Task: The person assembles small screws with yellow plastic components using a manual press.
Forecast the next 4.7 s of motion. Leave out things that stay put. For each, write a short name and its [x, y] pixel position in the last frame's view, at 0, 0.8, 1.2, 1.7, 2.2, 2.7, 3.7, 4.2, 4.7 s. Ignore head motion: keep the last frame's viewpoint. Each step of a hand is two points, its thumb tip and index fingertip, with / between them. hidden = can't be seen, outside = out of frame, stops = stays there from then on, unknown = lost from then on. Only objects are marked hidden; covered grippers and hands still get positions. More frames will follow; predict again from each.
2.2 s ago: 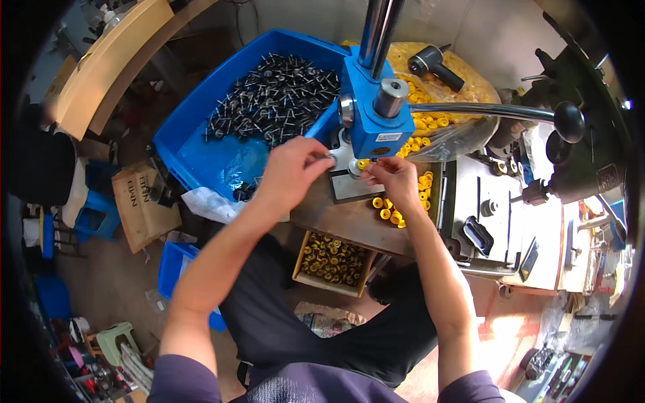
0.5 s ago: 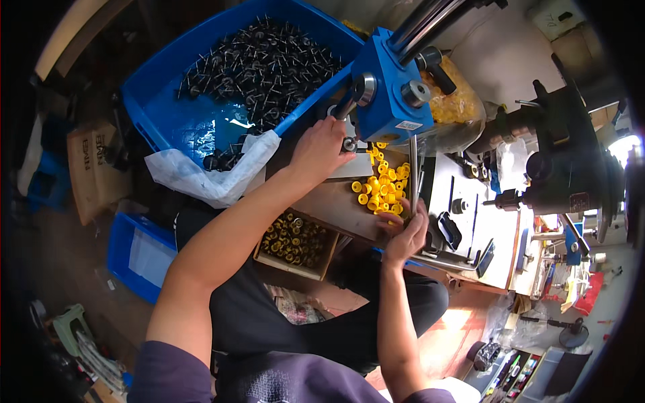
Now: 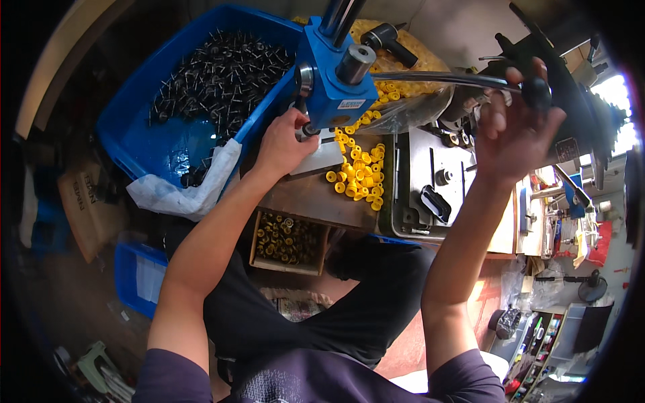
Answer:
chrome press lever with black ball knob: [469, 80] [470, 87] [470, 87] [470, 87] [404, 164] [440, 139] [466, 89] stops
black screw with round head: [305, 132] [296, 126] [300, 130] [312, 138] [315, 138] [319, 137] hidden hidden hidden
yellow plastic cap: hidden [299, 123] [305, 126] [318, 136] [319, 136] [322, 135] hidden hidden hidden
black screw with round head: hidden hidden hidden hidden hidden hidden hidden [184, 161] [306, 138]
left hand: [313, 138]/[302, 124] [308, 132]/[294, 125] [312, 137]/[304, 125] [321, 146]/[310, 130] [322, 147]/[305, 129] [325, 145]/[318, 127] [187, 167]/[188, 160] [175, 157]/[173, 152] [299, 133]/[294, 131]
right hand: [559, 108]/[528, 66] [329, 135]/[331, 127] [344, 143]/[338, 135] [500, 120]/[482, 91] [433, 206]/[425, 188] [507, 196]/[493, 176] [368, 153]/[369, 149] [361, 134]/[361, 125] [333, 145]/[329, 135]

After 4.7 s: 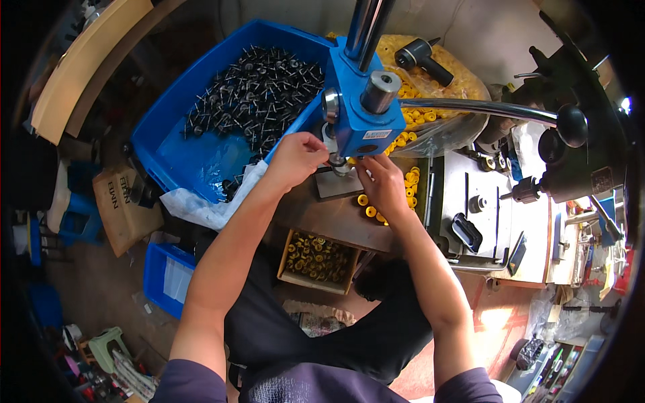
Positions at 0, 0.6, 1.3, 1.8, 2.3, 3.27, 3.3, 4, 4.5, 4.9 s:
chrome press lever with black ball knob: [499, 109] [499, 109] [491, 103] [421, 180] [497, 103] [501, 106] [501, 106] [501, 106] [501, 106] [494, 105]
black screw with round head: [336, 159] [329, 149] [342, 158] [346, 159] [337, 150] [325, 148] [325, 148] [323, 147] [337, 157] [339, 158]
yellow plastic cap: [352, 161] [344, 163] hidden hidden hidden [330, 144] [330, 144] [328, 143] [343, 155] [344, 157]
left hand: [328, 154]/[323, 152] [337, 152]/[334, 147] [344, 167]/[334, 148] [349, 170]/[335, 151] [348, 159]/[334, 143] [337, 155]/[326, 149] [337, 154]/[327, 148] [334, 153]/[327, 144] [344, 163]/[338, 150] [348, 168]/[335, 148]
right hand: [363, 167]/[359, 157] [366, 164]/[366, 158] [587, 94]/[556, 55] [433, 223]/[427, 206] [606, 144]/[576, 81] [358, 164]/[354, 155] [357, 166]/[353, 156] [351, 170]/[347, 158] [371, 165]/[372, 155] [602, 126]/[576, 78]

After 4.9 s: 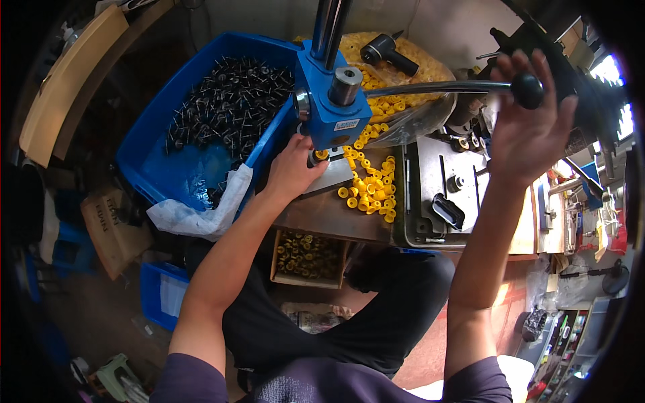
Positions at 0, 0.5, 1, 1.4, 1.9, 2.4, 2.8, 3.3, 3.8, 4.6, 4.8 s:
chrome press lever with black ball knob: [456, 87] [408, 173] [439, 146] [463, 87] [463, 87] [463, 87] [463, 87] [463, 87] [463, 87] [404, 171] [403, 171]
yellow plastic cap: [321, 154] [325, 154] [328, 150] [311, 165] hidden hidden hidden hidden hidden hidden hidden
black screw with round head: hidden hidden hidden hidden hidden hidden [313, 156] [308, 150] [323, 155] [327, 154] [321, 157]
yellow plastic cap: hidden hidden hidden hidden hidden hidden [348, 151] [321, 160] hidden hidden hidden
left hand: [326, 164]/[312, 147] [333, 164]/[312, 140] [334, 161]/[319, 138] [318, 153]/[315, 161] [216, 175]/[216, 170] [208, 186]/[206, 183] [309, 153]/[303, 148] [316, 149]/[311, 143] [328, 160]/[315, 145] [331, 164]/[318, 148] [326, 165]/[314, 151]
right hand: [565, 90]/[534, 51] [441, 212]/[433, 192] [509, 196]/[494, 178] [380, 156]/[386, 151] [368, 168]/[376, 170] [376, 173]/[377, 169] [354, 153]/[353, 147] [352, 158]/[347, 151] [504, 125]/[479, 92] [415, 207]/[409, 196] [429, 210]/[417, 204]

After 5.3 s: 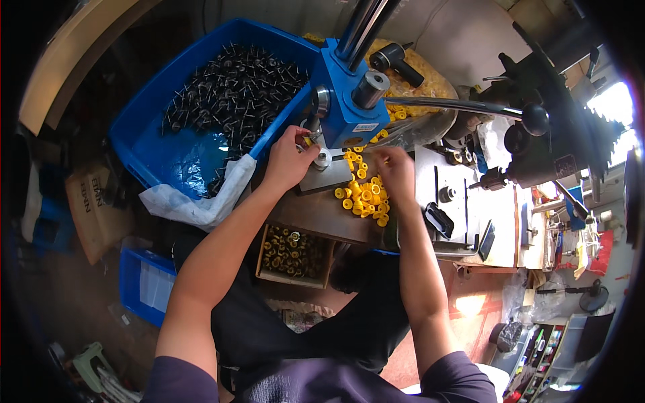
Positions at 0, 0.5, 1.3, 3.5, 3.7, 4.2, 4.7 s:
black screw with round head: [303, 143] [304, 144] [315, 151] hidden hidden hidden hidden
yellow plastic cap: [307, 141] [308, 141] [320, 149] hidden [317, 251] hidden hidden
yellow plastic cap: hidden [341, 150] hidden hidden [330, 257] hidden hidden
left hand: [316, 145]/[306, 133] [316, 151]/[301, 140] [320, 159]/[314, 146] [328, 152]/[318, 155] [335, 265]/[335, 268] [340, 231]/[340, 231] [337, 291]/[329, 286]
right hand: [377, 156]/[377, 149] [345, 154]/[347, 150] [360, 155]/[359, 148] [467, 138]/[446, 123] [420, 145]/[407, 142] [397, 143]/[390, 142] [377, 173]/[381, 166]

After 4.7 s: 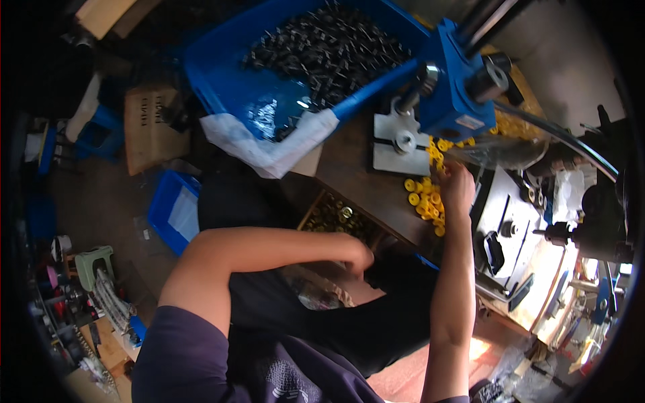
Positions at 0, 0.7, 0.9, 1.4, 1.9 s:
black screw with round head: hidden hidden [231, 63] [376, 127] [374, 116]
yellow plastic cap: hidden hidden hidden [416, 158] [394, 141]
left hand: [356, 281]/[351, 272] [225, 69]/[232, 65] [221, 67]/[226, 65] [376, 124]/[369, 118] [382, 114]/[377, 109]
right hand: [439, 172]/[446, 166] [426, 162]/[431, 158] [424, 165]/[429, 161] [416, 164]/[419, 159] [400, 142]/[408, 136]

